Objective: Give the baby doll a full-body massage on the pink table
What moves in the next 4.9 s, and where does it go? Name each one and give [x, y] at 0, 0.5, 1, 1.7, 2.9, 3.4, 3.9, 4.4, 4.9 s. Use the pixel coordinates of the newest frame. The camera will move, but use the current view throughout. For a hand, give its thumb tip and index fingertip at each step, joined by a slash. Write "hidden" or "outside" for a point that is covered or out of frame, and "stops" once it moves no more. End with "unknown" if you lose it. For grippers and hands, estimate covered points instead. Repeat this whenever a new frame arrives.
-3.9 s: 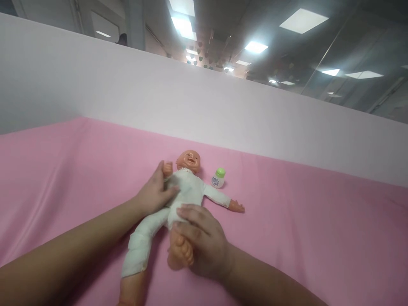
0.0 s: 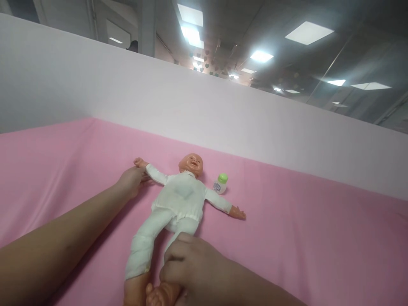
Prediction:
baby doll with white cloth body: [180, 199] [184, 196] [183, 197] [183, 194] [165, 209] [170, 199] [187, 202] [192, 208] [190, 192]
left hand: [148, 167]/[148, 167] [178, 187]/[183, 178] [167, 171]/[165, 169] [161, 172]/[157, 164] unknown
right hand: outside/[171, 292] [191, 230]/[190, 218] [192, 240]/[189, 227] [202, 209]/[200, 213] [210, 206]/[210, 195] [205, 204]/[202, 199] [214, 201]/[214, 189] [211, 208]/[208, 207] [185, 230]/[197, 192]

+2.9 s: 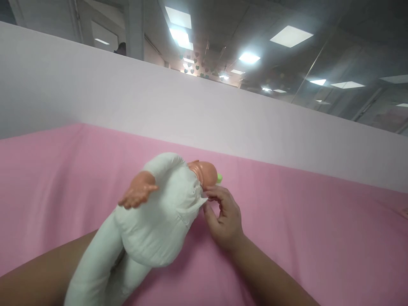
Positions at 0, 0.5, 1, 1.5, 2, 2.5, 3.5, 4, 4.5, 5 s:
baby doll with white cloth body: [163, 212] [167, 202] [184, 204] [189, 209] [186, 194] [187, 194] [188, 194] [189, 196] [187, 202] [188, 202]
right hand: [207, 206]/[205, 195] [201, 204]/[199, 200] [211, 201]/[210, 189] [208, 208]/[205, 207] [183, 232]/[194, 194] [193, 232]/[194, 194] [192, 220]/[193, 215] [190, 214]/[188, 213] [191, 213]/[191, 206] [193, 215]/[192, 194]

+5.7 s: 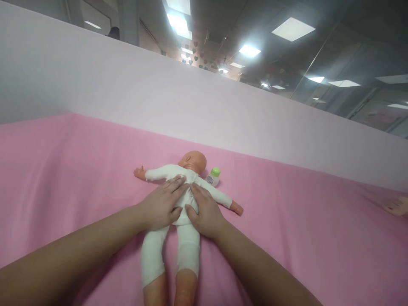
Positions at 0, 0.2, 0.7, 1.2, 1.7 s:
left hand: [178, 209]/[189, 186] [179, 208]/[188, 188] [183, 200]/[189, 185] [184, 206]/[189, 188] [181, 197]/[182, 186]

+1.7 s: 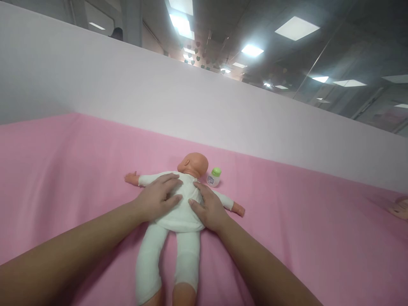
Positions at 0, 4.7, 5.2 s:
right hand: [190, 202]/[193, 183] [207, 187]/[195, 198] [203, 200]/[208, 213]

